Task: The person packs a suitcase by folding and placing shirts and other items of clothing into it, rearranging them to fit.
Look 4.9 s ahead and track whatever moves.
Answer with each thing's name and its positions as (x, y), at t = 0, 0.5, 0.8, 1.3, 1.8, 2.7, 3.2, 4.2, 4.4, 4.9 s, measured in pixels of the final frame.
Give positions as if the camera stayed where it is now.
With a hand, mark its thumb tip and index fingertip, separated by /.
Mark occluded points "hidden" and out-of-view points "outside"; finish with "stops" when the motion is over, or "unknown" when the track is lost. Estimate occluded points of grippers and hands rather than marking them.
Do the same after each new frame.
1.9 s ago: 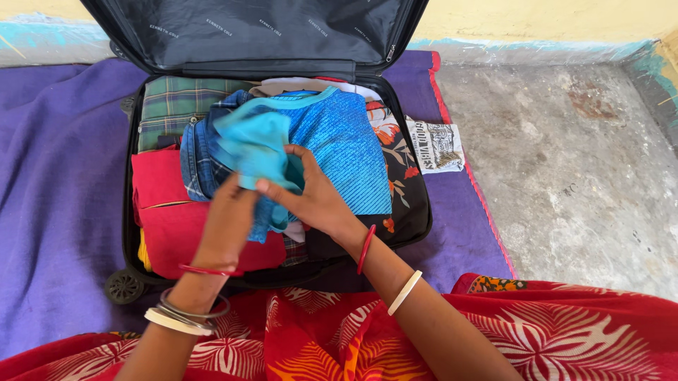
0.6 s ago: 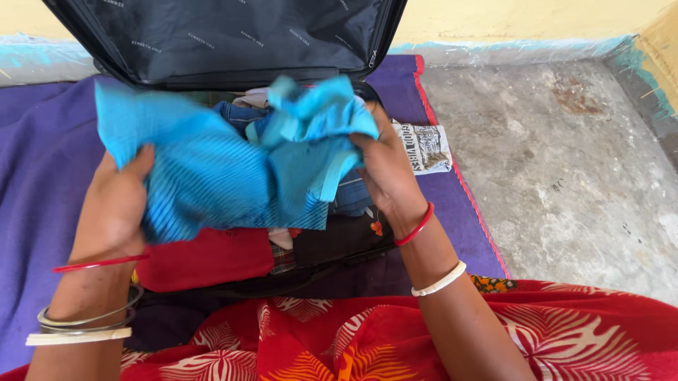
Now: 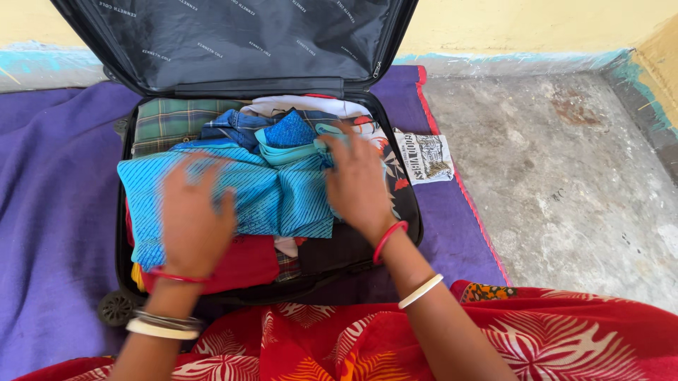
blue striped sleeveless shirt: (244, 196) (247, 193) (251, 191) (295, 190) (297, 191) (275, 192) (270, 189) (263, 177) (264, 169) (260, 175)
left hand: (233, 192)/(227, 160) (295, 207)/(284, 180) (314, 198)/(285, 161) (408, 189)/(393, 152) (382, 197)/(387, 187) (276, 148)/(275, 133) (204, 154)/(197, 130) (146, 210)/(113, 214) (166, 215)/(127, 219) (137, 218)/(108, 207)
right hand: (330, 173)/(322, 137) (339, 181)/(346, 139) (355, 183)/(375, 156) (426, 154)/(416, 123) (412, 175)/(409, 153) (314, 158)/(319, 124) (342, 127)/(346, 113) (224, 235)/(231, 194) (242, 241)/(239, 202) (271, 227)/(255, 217)

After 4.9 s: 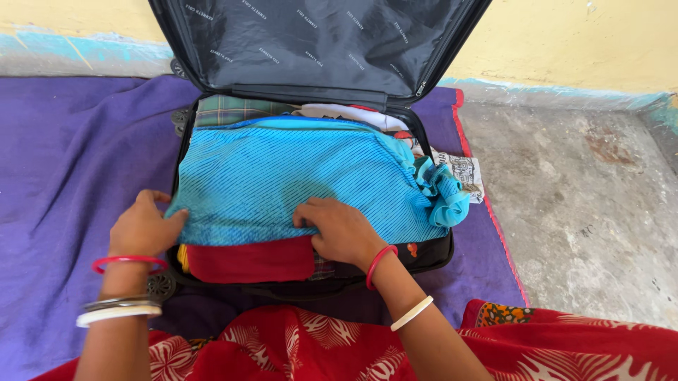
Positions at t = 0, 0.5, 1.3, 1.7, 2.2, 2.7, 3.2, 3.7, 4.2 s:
blue striped sleeveless shirt: (305, 182) (306, 187) (309, 189) (306, 198) (304, 214) (312, 215) (309, 220) (311, 221) (317, 223)
left hand: (185, 212)/(159, 198) (199, 202)/(167, 189) (287, 136)/(297, 113) (264, 151)/(273, 136) (211, 192)/(223, 176) (205, 231)/(214, 227) (175, 252)/(187, 247) (237, 233)/(210, 196) (316, 215)/(292, 180)
right hand: (314, 234)/(301, 223) (274, 231)/(271, 205) (332, 148)/(323, 111) (332, 148)/(326, 138) (349, 195)/(339, 183) (329, 235)/(321, 218) (287, 262)/(294, 243) (270, 251)/(282, 200) (356, 196)/(356, 184)

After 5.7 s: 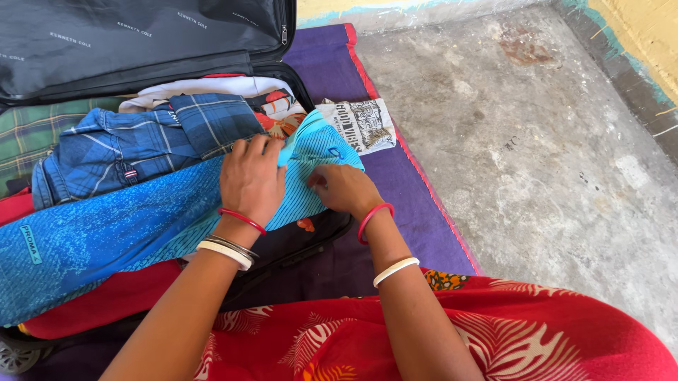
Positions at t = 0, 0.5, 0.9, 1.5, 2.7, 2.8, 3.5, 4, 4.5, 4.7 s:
blue striped sleeveless shirt: (180, 217) (175, 218) (172, 217) (187, 218) (166, 224) (159, 220) (146, 222) (145, 224) (145, 222) (158, 218)
left hand: (284, 170)/(280, 146) (302, 190)/(302, 173) (279, 211)/(289, 196) (301, 185)/(294, 150) (281, 204)/(238, 151) (256, 199)/(219, 156) (27, 253)/outside (10, 270)/(2, 269) (52, 238)/(15, 212) (113, 238)/(46, 193)
right hand: (316, 186)/(312, 184) (308, 140)/(306, 169) (300, 182)/(310, 174) (317, 152)/(306, 143) (280, 172)/(283, 148) (272, 173)/(278, 146) (27, 259)/(38, 228) outside/(12, 241) (34, 196)/(48, 196) (56, 196)/(69, 206)

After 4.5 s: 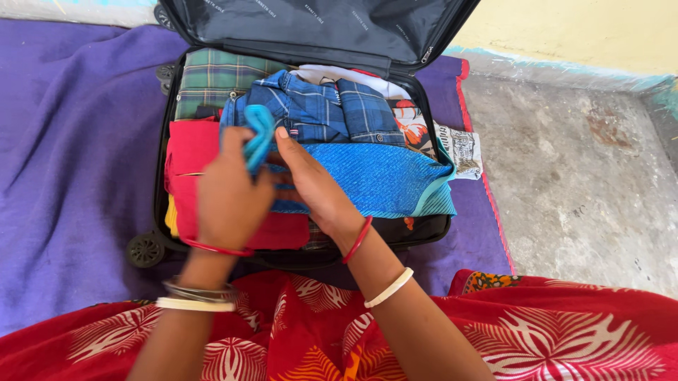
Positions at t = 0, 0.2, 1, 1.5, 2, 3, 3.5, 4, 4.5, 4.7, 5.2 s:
blue striped sleeveless shirt: (334, 177) (351, 177) (358, 178) (357, 182) (363, 183) (318, 173) (324, 180) (322, 185) (333, 184) (333, 182) (343, 176)
left hand: (264, 167)/(250, 139) (314, 182)/(289, 132) (293, 202)/(282, 149) (299, 216)/(292, 191) (293, 187)/(273, 150) (216, 184)/(208, 115) (274, 172)/(259, 138) (394, 191)/(389, 166) (432, 184)/(423, 174) (430, 177)/(413, 142) (455, 171)/(466, 165)
right hand: (286, 132)/(263, 133) (295, 136)/(278, 146) (329, 152)/(321, 146) (347, 164)/(359, 146) (351, 172)/(353, 148) (275, 189)/(277, 149) (306, 183)/(305, 155) (405, 175)/(401, 161) (437, 196)/(439, 185) (443, 193)/(442, 184) (455, 186)/(444, 180)

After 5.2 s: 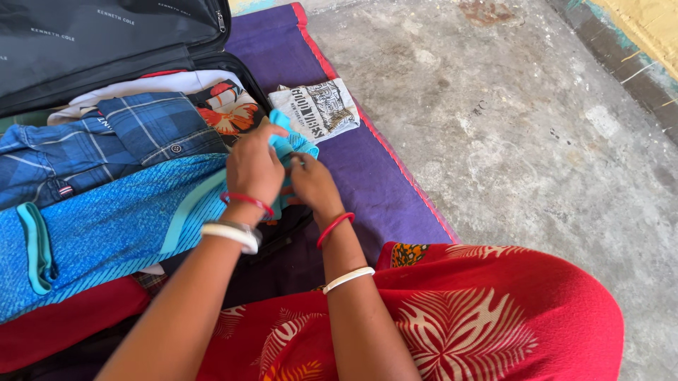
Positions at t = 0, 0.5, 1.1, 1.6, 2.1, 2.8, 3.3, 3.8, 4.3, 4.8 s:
blue striped sleeveless shirt: (138, 217) (136, 221) (123, 236) (126, 233) (128, 238) (110, 235) (111, 236) (83, 246) (112, 233) (150, 211)
left hand: (272, 150)/(281, 137) (285, 199)/(294, 182) (201, 181)/(201, 163) (224, 200)/(216, 170) (231, 211)/(203, 173) outside outside outside (21, 252)/outside (79, 238)/(43, 219)
right hand: (290, 162)/(286, 157) (296, 159)/(310, 148) (275, 136)/(268, 135) (295, 130)/(291, 126) (254, 180)/(256, 153) (26, 259)/(45, 229) (14, 280)/(43, 233) outside outside/(39, 224) (169, 187)/(162, 167)

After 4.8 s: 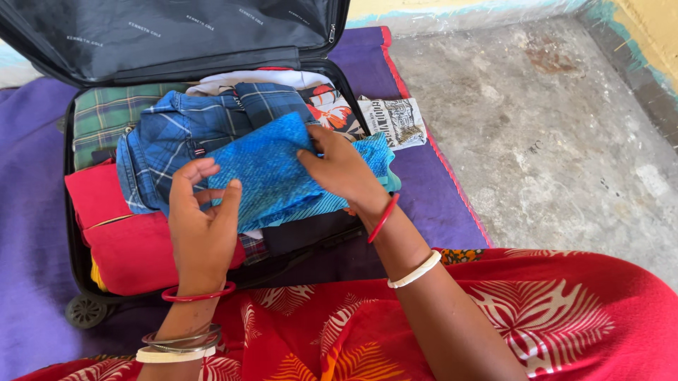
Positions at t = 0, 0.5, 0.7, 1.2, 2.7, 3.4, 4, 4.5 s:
blue striped sleeveless shirt: (286, 173) (312, 178) (313, 178) (331, 171) (278, 162) (266, 171) (270, 168) (272, 170)
left hand: (239, 182)/(213, 160) (275, 193)/(251, 170) (276, 191)/(251, 174) (291, 185)/(262, 169) (237, 179)/(233, 119) (225, 183)/(203, 137) (221, 178)/(203, 136) (240, 173)/(226, 129)
right hand: (301, 155)/(294, 137) (360, 161)/(363, 141) (356, 169)/(368, 140) (395, 157)/(406, 133) (347, 167)/(370, 121) (334, 157)/(369, 134) (345, 155)/(352, 155) (329, 164)/(357, 147)

